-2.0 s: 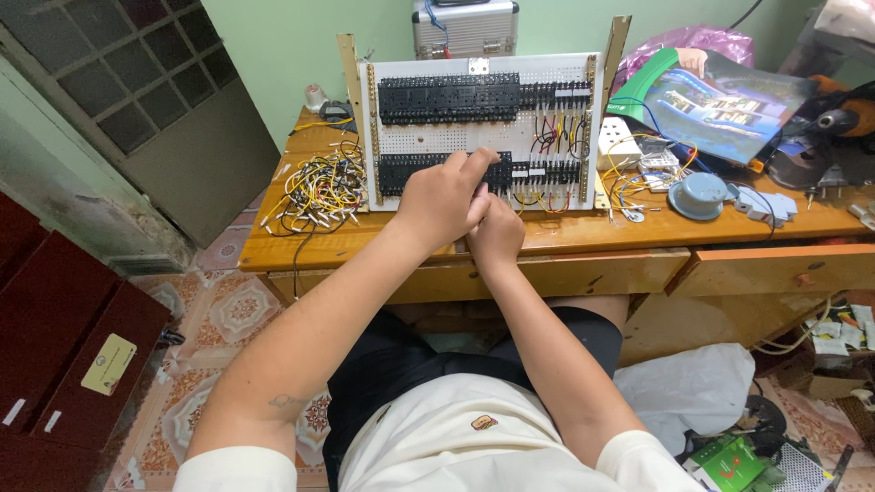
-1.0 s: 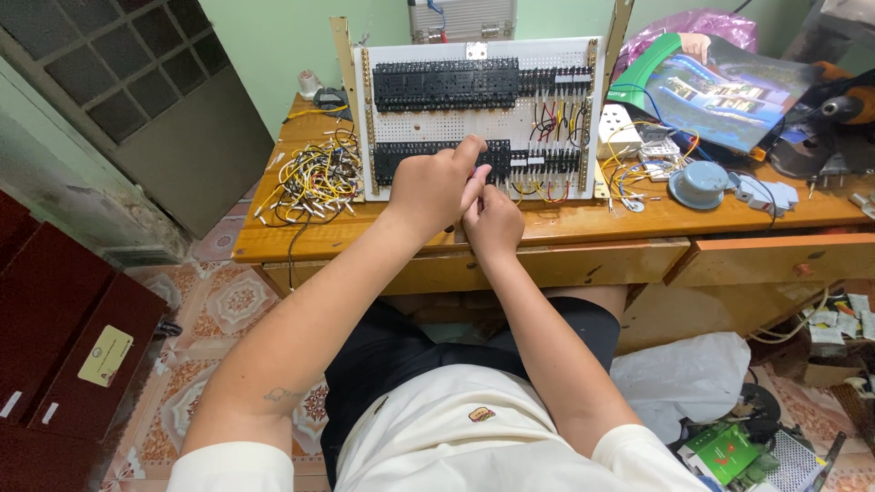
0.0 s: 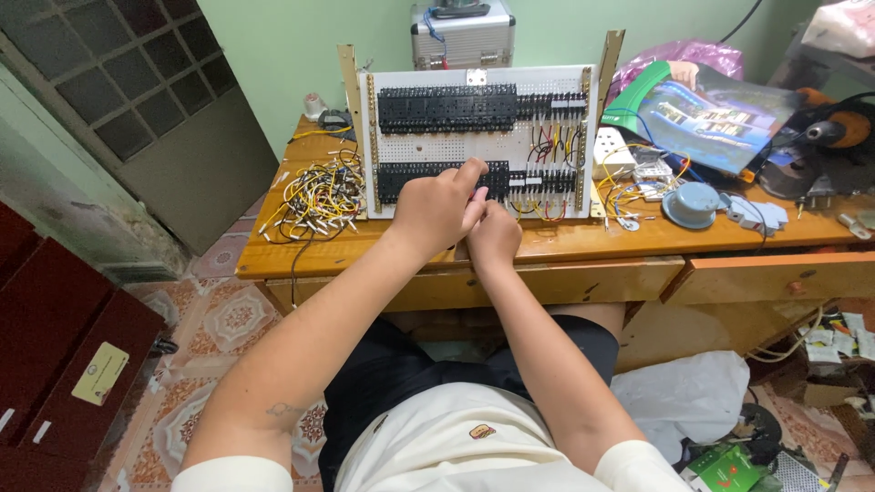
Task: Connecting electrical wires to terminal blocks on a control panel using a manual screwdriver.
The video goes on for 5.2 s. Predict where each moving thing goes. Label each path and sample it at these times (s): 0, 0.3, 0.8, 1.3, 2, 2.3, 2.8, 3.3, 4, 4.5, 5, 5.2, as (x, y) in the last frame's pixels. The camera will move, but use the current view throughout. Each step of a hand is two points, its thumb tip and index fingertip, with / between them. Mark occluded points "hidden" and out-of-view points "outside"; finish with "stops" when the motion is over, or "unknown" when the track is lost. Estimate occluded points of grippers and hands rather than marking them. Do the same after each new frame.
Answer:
left hand: (483, 195)/(481, 166) (483, 193)/(482, 164) (481, 194)/(476, 164) (481, 194)/(470, 170) (481, 187)/(473, 166) (481, 186)/(476, 165) (483, 197)/(495, 154) (484, 187)/(495, 148) (488, 200)/(512, 172) (482, 199)/(504, 160) (477, 201)/(500, 168) (484, 196)/(497, 156)
right hand: (473, 209)/(475, 221) (472, 207)/(476, 219) (473, 205)/(476, 216) (476, 213)/(475, 214) (470, 204)/(475, 214) (474, 201)/(483, 209) (470, 207)/(477, 199) stops

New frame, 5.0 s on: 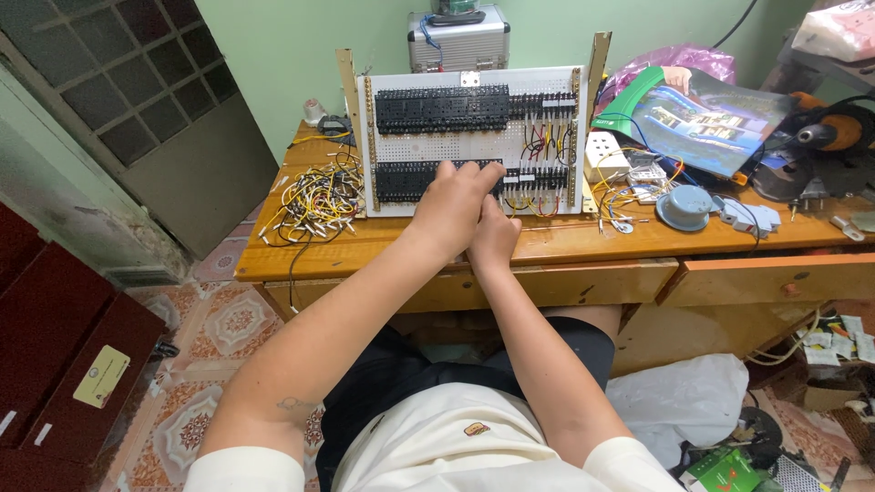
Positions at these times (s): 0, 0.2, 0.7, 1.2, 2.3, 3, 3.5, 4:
left hand: (474, 204)/(497, 172) (481, 200)/(493, 160) (488, 202)/(499, 160) (484, 202)/(501, 156) (490, 196)/(488, 175) (495, 204)/(495, 183) (486, 200)/(510, 154) (484, 195)/(513, 150)

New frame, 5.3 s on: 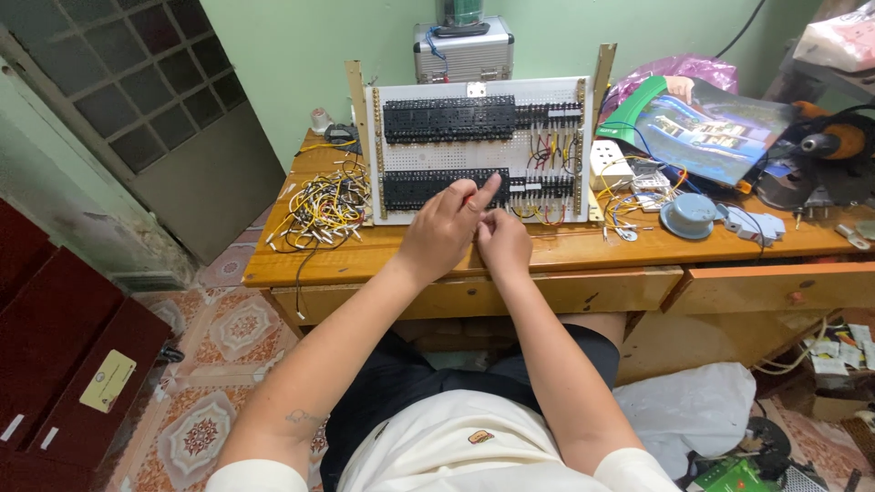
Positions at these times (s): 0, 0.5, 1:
screwdriver with blue and orange handle: (468, 202) (482, 209) (477, 224)
left hand: (481, 213)/(497, 183) (488, 219)/(513, 196) (469, 240)/(468, 215)

